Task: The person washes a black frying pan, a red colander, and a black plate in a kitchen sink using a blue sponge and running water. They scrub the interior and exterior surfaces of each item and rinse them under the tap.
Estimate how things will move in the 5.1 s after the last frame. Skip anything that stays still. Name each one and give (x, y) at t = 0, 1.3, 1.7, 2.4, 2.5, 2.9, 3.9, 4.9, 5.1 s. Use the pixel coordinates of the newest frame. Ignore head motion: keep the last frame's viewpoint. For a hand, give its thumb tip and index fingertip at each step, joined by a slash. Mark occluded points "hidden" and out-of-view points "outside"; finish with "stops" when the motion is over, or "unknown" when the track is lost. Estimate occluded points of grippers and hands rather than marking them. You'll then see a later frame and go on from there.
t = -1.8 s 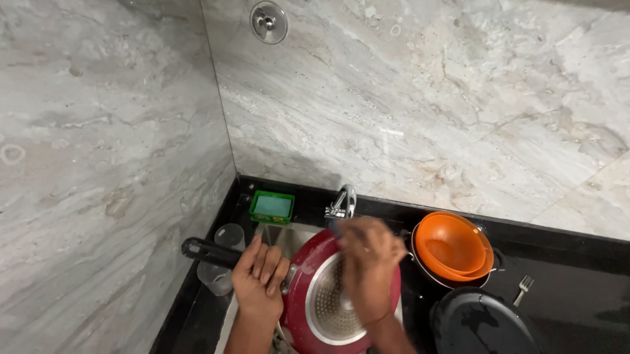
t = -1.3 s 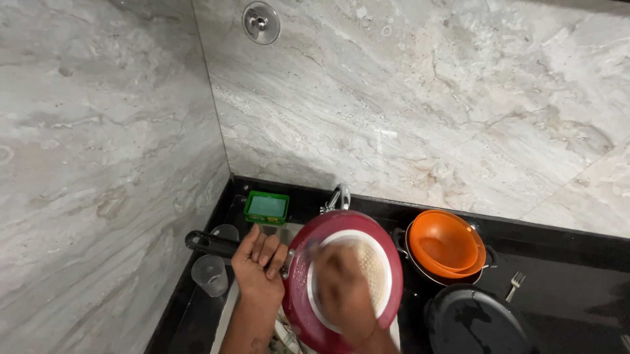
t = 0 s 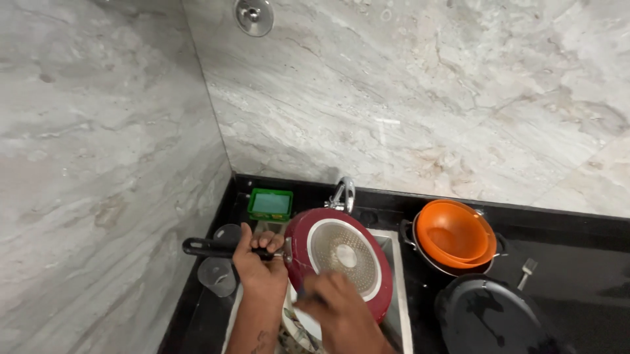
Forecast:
red frying pan with black interior: (338, 264) (316, 287) (331, 282) (349, 268) (346, 267) (338, 270) (342, 261) (338, 259) (327, 256)
blue sponge: (305, 293) (342, 225) hidden hidden hidden (358, 197) (305, 222) (314, 210) (368, 198)
left hand: (240, 225)/(250, 246) (219, 261)/(221, 292) (221, 273)/(241, 286) (323, 267)/(307, 267) (323, 268)/(315, 262) (321, 264)/(317, 259) (320, 257)/(318, 250) (312, 255)/(307, 249) (302, 256)/(298, 250)
right hand: (313, 316)/(300, 302) (344, 230)/(345, 222) (361, 211)/(364, 224) (361, 197)/(367, 213) (358, 197)/(365, 212) (354, 202)/(358, 200) (327, 233)/(316, 205) (344, 224)/(331, 187) (372, 211)/(366, 188)

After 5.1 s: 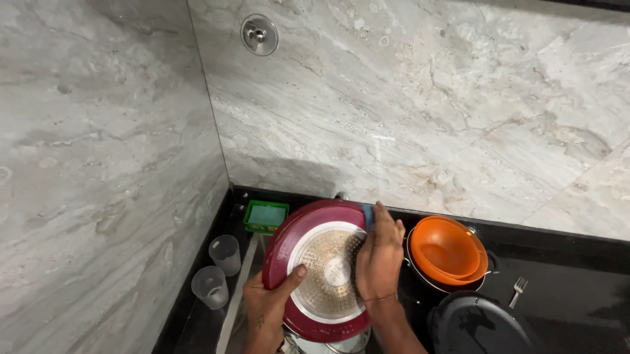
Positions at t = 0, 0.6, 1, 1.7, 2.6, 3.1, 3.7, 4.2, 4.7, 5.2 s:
red frying pan with black interior: (327, 271) (325, 262) (326, 258) (314, 244) (333, 246) (334, 250) (333, 258) (322, 252) (324, 250) (327, 258)
blue sponge: (368, 215) (336, 200) (371, 201) (348, 243) (350, 224) (322, 237) (301, 230) (292, 239) (294, 247) (292, 258)
left hand: (302, 271)/(298, 264) (296, 262)/(291, 254) (294, 260)/(291, 250) (284, 246)/(274, 233) (291, 238)/(296, 240) (288, 238)/(295, 241) (285, 243)/(298, 248) (273, 236)/(284, 240) (277, 233)/(286, 240) (280, 238)/(289, 245)
right hand: (372, 228)/(366, 205) (327, 226)/(358, 190) (361, 218)/(388, 189) (335, 266)/(365, 230) (347, 253)/(356, 218) (334, 270)/(327, 249) (314, 251)/(303, 227) (307, 258)/(291, 239) (318, 269)/(301, 242) (313, 274)/(297, 258)

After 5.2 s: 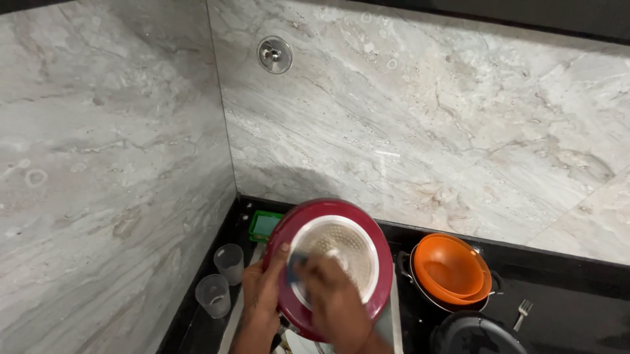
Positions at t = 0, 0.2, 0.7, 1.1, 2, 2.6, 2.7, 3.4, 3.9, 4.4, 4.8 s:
red frying pan with black interior: (329, 268) (313, 265) (303, 258) (303, 251) (295, 247) (300, 252) (296, 248) (311, 266) (323, 274) (323, 271) (328, 270)
blue sponge: (296, 266) (319, 304) (314, 295) (297, 299) (358, 249) (366, 214) (363, 221) (362, 234) (353, 211) (309, 223) (291, 245)
left hand: (284, 247)/(292, 254) (268, 248)/(273, 252) (251, 247)/(261, 247) (250, 244)/(257, 241) (237, 249)/(251, 245) (243, 250)/(255, 247) (238, 248)/(249, 242) (274, 254)/(276, 258) (296, 261)/(296, 270) (305, 264)/(304, 264) (305, 262)/(302, 267)
right hand: (316, 283)/(301, 266) (335, 314)/(322, 303) (330, 302)/(322, 297) (316, 312)/(310, 296) (362, 266)/(366, 258) (376, 228)/(372, 209) (372, 238)/(368, 216) (368, 254)/(366, 234) (366, 229)/(361, 207) (328, 247)/(313, 218) (316, 267)/(290, 241)

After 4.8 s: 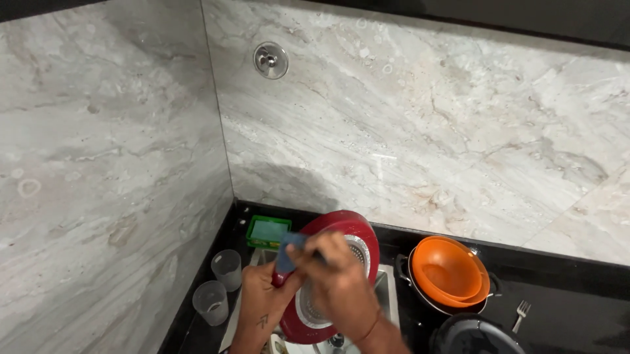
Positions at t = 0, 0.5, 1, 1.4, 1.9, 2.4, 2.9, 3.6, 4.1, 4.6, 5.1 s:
red frying pan with black interior: (327, 276) (325, 287) (321, 286) (320, 281) (326, 270) (329, 267) (327, 262) (323, 261) (318, 257) (328, 268) (306, 250)
blue sponge: (289, 252) (333, 224) (323, 227) (329, 217) (298, 223) (304, 228) (295, 245) (321, 213) (321, 310) (314, 220) (365, 246)
left hand: (304, 269)/(301, 273) (316, 275)/(313, 270) (312, 272)/(310, 267) (303, 268)/(301, 274) (298, 261)/(300, 260) (284, 255)/(288, 251) (271, 252)/(281, 253) (270, 252)/(281, 253) (257, 249)/(270, 245) (270, 254)/(282, 252) (243, 248)/(256, 244)
right hand: (315, 273)/(289, 248) (351, 254)/(325, 226) (355, 249)/(331, 220) (348, 232)/(333, 219) (307, 241)/(291, 235) (330, 254)/(295, 233) (313, 273)/(294, 253) (328, 231)/(321, 222) (334, 325)/(330, 320) (330, 232)/(321, 225) (378, 263)/(374, 250)

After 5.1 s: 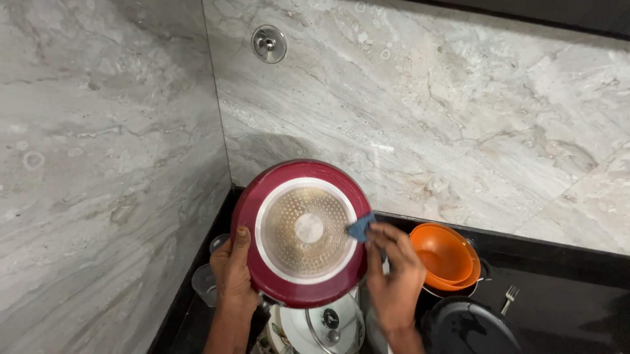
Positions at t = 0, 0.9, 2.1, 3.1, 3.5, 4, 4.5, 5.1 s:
red frying pan with black interior: (303, 233) (297, 205) (296, 293) (327, 288) (339, 292) (344, 299) (337, 303) (332, 304)
blue sponge: (360, 228) (354, 260) (305, 333) (282, 315) (285, 296) (308, 257) (311, 260) (320, 272)
left hand: (242, 230)/(255, 227) (248, 228)/(251, 220) (236, 280)/(265, 271) (269, 277)/(292, 271) (278, 274)/(279, 282) (274, 261)/(295, 268) (276, 265)/(300, 268) (277, 286)/(295, 284)
right hand: (373, 245)/(370, 232) (349, 278)/(351, 274) (317, 334)/(321, 332) (301, 338)/(296, 328) (299, 327)/(283, 314) (310, 281)/(304, 274) (326, 278)/(321, 273) (327, 259)/(318, 246)

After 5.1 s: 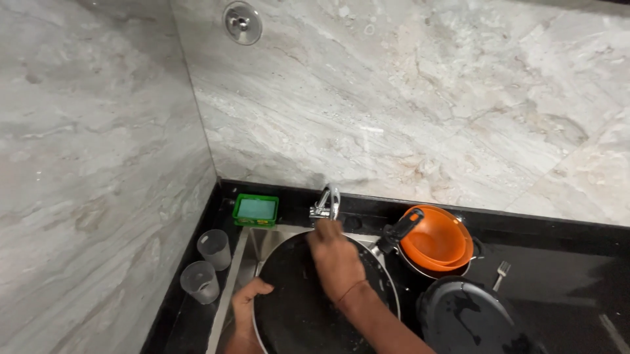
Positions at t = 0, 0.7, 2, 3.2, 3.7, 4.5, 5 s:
red frying pan with black interior: (325, 298) (318, 294) (339, 298) (321, 307) (307, 317) (303, 342) outside
blue sponge: (311, 267) (322, 280) (289, 304) (302, 258) (294, 341) (371, 270) (363, 280)
left hand: (267, 283)/(286, 279) (264, 283)/(286, 275) (283, 289)/(295, 287) (267, 295)/(280, 292) (254, 326)/(254, 330) unknown
right hand: (317, 254)/(307, 241) (348, 303)/(333, 281) (297, 309)/(295, 301) (335, 277)/(318, 259) (314, 345)/(309, 338) (383, 279)/(378, 268) (369, 293)/(364, 284)

